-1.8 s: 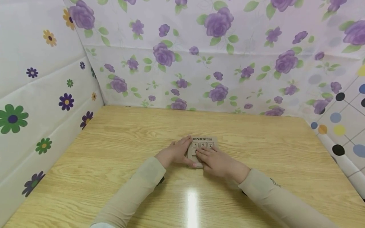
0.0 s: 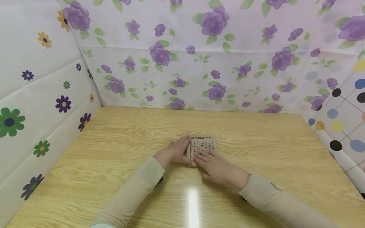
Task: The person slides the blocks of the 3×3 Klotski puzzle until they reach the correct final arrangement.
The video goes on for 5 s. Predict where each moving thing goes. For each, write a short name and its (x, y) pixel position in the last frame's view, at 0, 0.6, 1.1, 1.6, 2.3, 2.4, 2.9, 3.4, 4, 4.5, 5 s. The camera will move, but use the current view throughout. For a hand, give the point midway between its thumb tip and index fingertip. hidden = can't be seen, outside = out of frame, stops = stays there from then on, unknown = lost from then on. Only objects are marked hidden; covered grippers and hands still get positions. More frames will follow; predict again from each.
wooden tile numbered 6: (210, 150) (210, 150) (210, 150) (210, 150) (209, 151) (210, 151) (210, 150) (209, 151) (210, 152) (210, 157) (211, 158)
right hand: (195, 163) (206, 161) (211, 162) (207, 162) (208, 157) (208, 157) (209, 158) (207, 162) (209, 160) (210, 164) (210, 165)

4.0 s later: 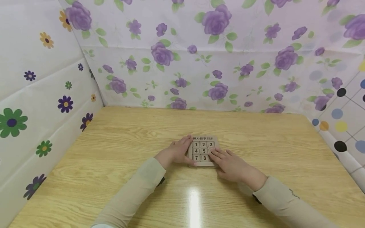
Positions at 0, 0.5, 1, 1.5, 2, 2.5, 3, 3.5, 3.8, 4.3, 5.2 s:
wooden tile numbered 2: (204, 144) (204, 144) (204, 144) (204, 144) (204, 144) (204, 144) (204, 145) (211, 144) stops
wooden tile numbered 3: (211, 144) (211, 144) (211, 144) (211, 145) (211, 150) stops
wooden tile numbered 6: (212, 153) (213, 158) stops
right hand: (211, 160) (212, 165) (212, 166) (211, 151) (210, 153) (209, 152) (202, 150) (210, 149) (209, 152) (206, 157) (204, 158)

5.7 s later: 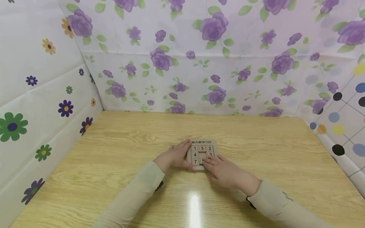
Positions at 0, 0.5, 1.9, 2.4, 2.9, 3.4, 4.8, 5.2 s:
right hand: (204, 167) (203, 162) (208, 163) (210, 165) (210, 166) (203, 162) (201, 159) (201, 158)

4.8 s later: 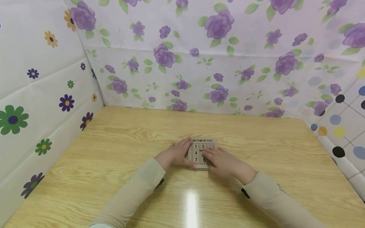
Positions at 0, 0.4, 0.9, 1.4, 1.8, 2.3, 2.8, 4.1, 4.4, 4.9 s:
wooden tile numbered 5: (203, 146) (203, 146) (203, 147) (203, 151) stops

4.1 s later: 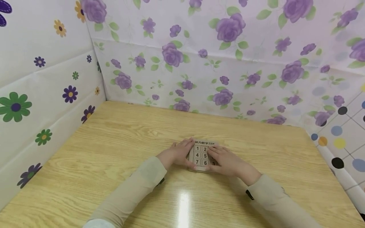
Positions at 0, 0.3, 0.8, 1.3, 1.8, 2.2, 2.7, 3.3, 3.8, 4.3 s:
wooden tile numbered 3: (213, 163) (213, 163) (213, 163) (213, 163) (214, 163) (214, 161) (214, 156) stops
wooden tile numbered 6: (205, 163) (205, 163) (205, 163) (205, 163) (205, 163) (205, 163) (205, 163) (207, 163) (212, 163) (215, 163)
wooden tile numbered 8: hidden (213, 157) (213, 155) (213, 150) stops
right hand: (204, 157) (209, 163) (210, 163) (210, 158) (213, 169) (213, 169) (211, 165) (207, 172) (212, 171) (212, 166)

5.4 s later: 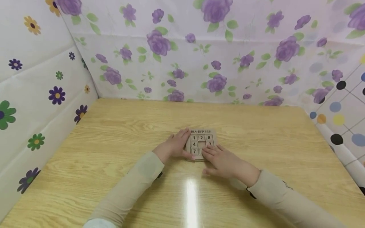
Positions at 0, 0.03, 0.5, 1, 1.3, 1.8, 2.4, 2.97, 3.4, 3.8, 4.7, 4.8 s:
wooden tile numbered 2: (201, 137) (201, 137) (201, 137) (201, 137) (201, 137) (201, 137) (201, 137) (200, 138) (194, 137) stops
wooden tile numbered 4: (194, 144) (194, 144) (194, 144) (199, 144) (201, 145) hidden hidden (202, 144) stops
wooden tile numbered 8: (209, 137) (209, 137) (209, 137) (209, 137) (209, 137) (209, 137) (209, 137) (209, 137) (208, 137) (208, 137) (201, 138) (201, 138)
right hand: (200, 159) (200, 160) (193, 155) (196, 154) (199, 153) (194, 145) (195, 151) (198, 144) (192, 145) (205, 142) (204, 145) (206, 147)

